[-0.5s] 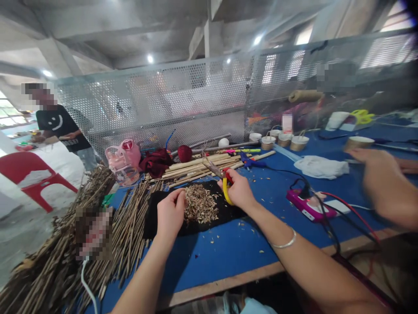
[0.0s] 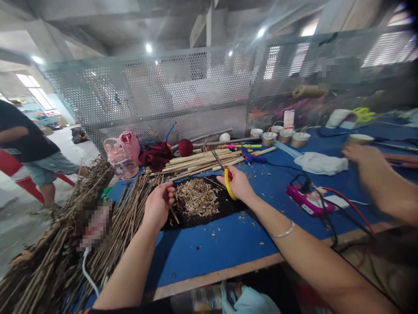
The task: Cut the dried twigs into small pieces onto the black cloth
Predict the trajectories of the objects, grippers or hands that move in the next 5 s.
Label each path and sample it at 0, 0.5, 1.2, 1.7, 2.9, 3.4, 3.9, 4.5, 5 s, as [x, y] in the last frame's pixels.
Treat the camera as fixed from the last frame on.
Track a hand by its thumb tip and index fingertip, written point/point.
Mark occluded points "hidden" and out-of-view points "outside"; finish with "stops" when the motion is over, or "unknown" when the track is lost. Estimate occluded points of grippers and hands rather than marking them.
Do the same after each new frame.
scissors with yellow and red handles: [225, 172] [201, 199] [207, 191] [205, 193] [204, 195] [203, 198] [204, 192] [199, 196] [200, 195]
thin dried twig: [172, 210] [181, 202] hidden hidden hidden [187, 209] [195, 207] [191, 200] [190, 201]
left hand: [167, 185]/[173, 183] [181, 207]/[178, 197] [165, 242]/[164, 238] [171, 220]/[172, 219] [189, 267]/[173, 241] [182, 210]/[183, 205] [189, 190]/[189, 192] [192, 195]/[191, 198] [191, 196]/[190, 200]
right hand: [216, 178]/[222, 175] [190, 212]/[198, 205] [196, 201]/[202, 200] [198, 205]/[201, 202] [197, 207]/[200, 202] [193, 212]/[198, 208] [199, 206]/[206, 195] [194, 218]/[202, 199] [195, 218]/[202, 197]

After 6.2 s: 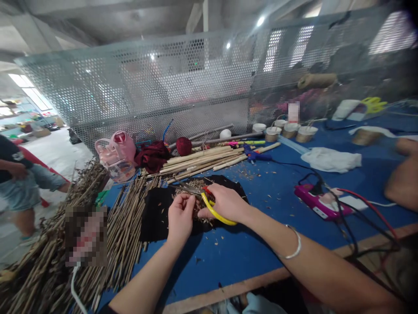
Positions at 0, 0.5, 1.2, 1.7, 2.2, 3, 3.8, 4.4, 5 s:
thin dried twig: [195, 202] [195, 204] [193, 206] [193, 207] [192, 206] [194, 211] [196, 204] stops
right hand: [199, 213]/[208, 196] [198, 226]/[205, 196] [195, 225]/[202, 197] [195, 223]/[207, 205] [196, 223]/[207, 201] [196, 215]/[209, 204] [196, 218]/[206, 199] [195, 216]/[207, 203] [195, 219]/[204, 201]

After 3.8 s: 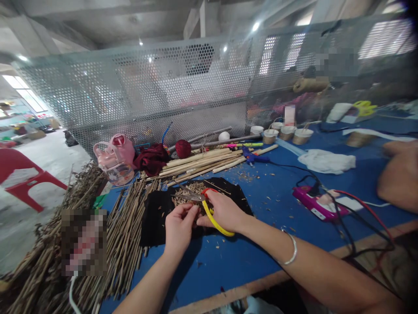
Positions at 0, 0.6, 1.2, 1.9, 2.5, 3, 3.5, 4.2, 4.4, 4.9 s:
left hand: [198, 206]/[197, 207] [196, 206]/[194, 206] [195, 205]/[196, 204] [196, 206]/[200, 205] [197, 205]/[195, 199] [198, 206]/[200, 205] [196, 206]/[200, 205] [195, 205]/[197, 204] [196, 204]/[197, 206] [195, 206]/[197, 207]

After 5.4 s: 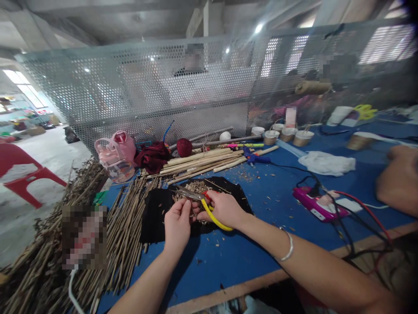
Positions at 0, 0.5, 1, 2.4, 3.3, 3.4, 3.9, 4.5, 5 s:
left hand: [192, 200]/[195, 202] [196, 203]/[200, 203] [197, 203]/[199, 200] [191, 199]/[191, 200] [193, 202]/[196, 203] [194, 203]/[197, 203] [196, 204]/[199, 205] stops

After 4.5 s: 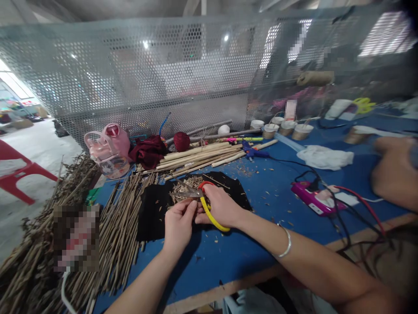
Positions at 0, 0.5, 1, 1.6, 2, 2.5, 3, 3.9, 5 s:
right hand: [194, 218]/[203, 199] [195, 215]/[206, 202] [196, 211]/[206, 197] [194, 214]/[205, 200] [194, 207]/[206, 201] [194, 218]/[202, 198] [194, 213]/[206, 201] stops

